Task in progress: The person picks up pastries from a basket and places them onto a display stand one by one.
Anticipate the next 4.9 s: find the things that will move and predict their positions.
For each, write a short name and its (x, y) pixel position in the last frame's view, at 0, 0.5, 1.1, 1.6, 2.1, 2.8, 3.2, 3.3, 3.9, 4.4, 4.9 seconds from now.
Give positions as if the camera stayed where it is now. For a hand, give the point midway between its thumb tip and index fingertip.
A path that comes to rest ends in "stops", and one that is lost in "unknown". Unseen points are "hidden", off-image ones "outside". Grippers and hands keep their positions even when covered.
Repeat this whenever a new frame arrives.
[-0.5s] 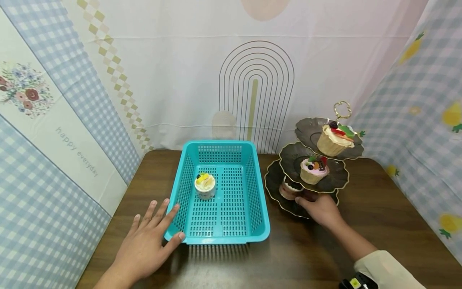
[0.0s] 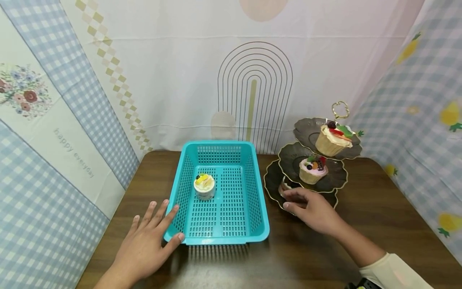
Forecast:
white cup cake with yellow fruit topping: (204, 186) (204, 186) (204, 186) (204, 186) (204, 186) (204, 186) (204, 186) (203, 186) (203, 177) (210, 167) (226, 177)
right hand: (285, 199) (256, 186) (231, 182) (222, 177) (213, 173) (209, 179) (208, 184) (208, 185) (207, 175) (214, 166) (230, 175)

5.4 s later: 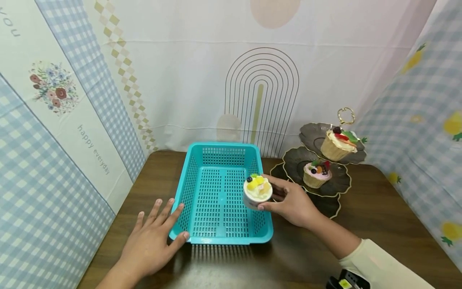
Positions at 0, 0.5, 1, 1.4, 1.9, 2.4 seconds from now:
white cup cake with yellow fruit topping: (257, 192) (280, 205) (299, 213) (308, 210) (316, 206) hidden
right hand: (261, 190) (285, 203) (303, 210) (313, 208) (321, 207) unknown

